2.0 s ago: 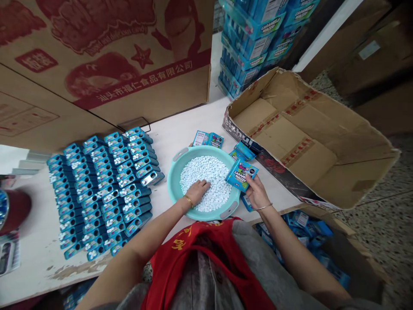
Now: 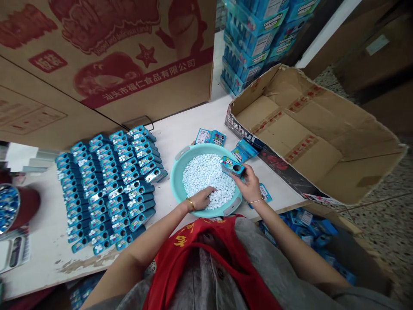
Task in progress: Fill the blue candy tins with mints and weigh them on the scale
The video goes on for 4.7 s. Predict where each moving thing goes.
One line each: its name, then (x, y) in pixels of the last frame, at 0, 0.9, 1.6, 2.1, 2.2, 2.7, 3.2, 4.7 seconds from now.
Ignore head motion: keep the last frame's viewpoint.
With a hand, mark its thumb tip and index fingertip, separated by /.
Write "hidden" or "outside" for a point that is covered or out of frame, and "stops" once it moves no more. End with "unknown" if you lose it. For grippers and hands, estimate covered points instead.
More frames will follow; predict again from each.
blue candy tin: (233, 167) (223, 179) (230, 167) (230, 168) (227, 170) (221, 178) (224, 171) (221, 172)
narrow metal scoop: hidden hidden hidden (211, 190) (208, 184) (205, 174) (202, 167) (196, 160)
left hand: (208, 201)/(218, 193) (216, 183)/(217, 184) (203, 182)/(210, 180) (205, 196)/(209, 190) (201, 191)/(206, 185) (212, 182)/(211, 185) (194, 172)/(199, 170) (189, 170)/(193, 166)
right hand: (232, 177)/(237, 166) (222, 184)/(219, 173) (230, 175)/(235, 165) (230, 176)/(234, 166) (230, 177)/(232, 168) (224, 183)/(220, 173) (227, 178)/(228, 168) (226, 180)/(224, 170)

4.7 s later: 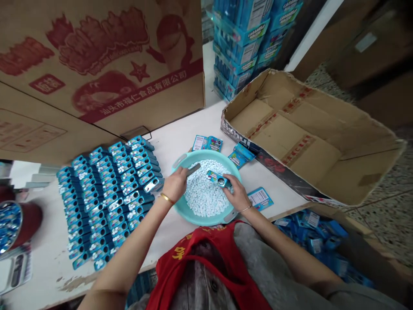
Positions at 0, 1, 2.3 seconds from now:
narrow metal scoop: (193, 169) (203, 189) (159, 192)
left hand: (186, 179)/(191, 175) (196, 195)/(201, 193) (157, 202)/(155, 194)

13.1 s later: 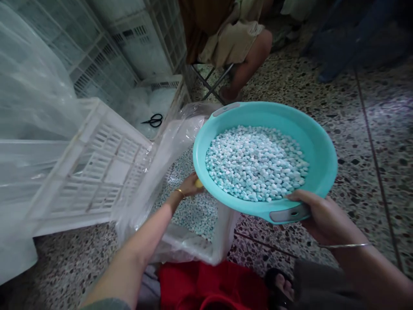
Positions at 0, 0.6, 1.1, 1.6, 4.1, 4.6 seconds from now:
teal plastic basin of mints: (265, 160) (265, 163) (253, 161) hidden (249, 158) (246, 158)
yellow plastic bowl: (199, 183) (188, 196) (152, 177) (245, 121) (207, 129) (253, 101)
left hand: (205, 188)/(206, 177) (179, 179)/(186, 181) (132, 155)/(147, 155) (246, 154)/(250, 99) (194, 101)/(191, 108) (249, 119)/(249, 74)
right hand: (287, 196)/(290, 188) (282, 199)/(288, 194) (280, 192)/(280, 185) unknown

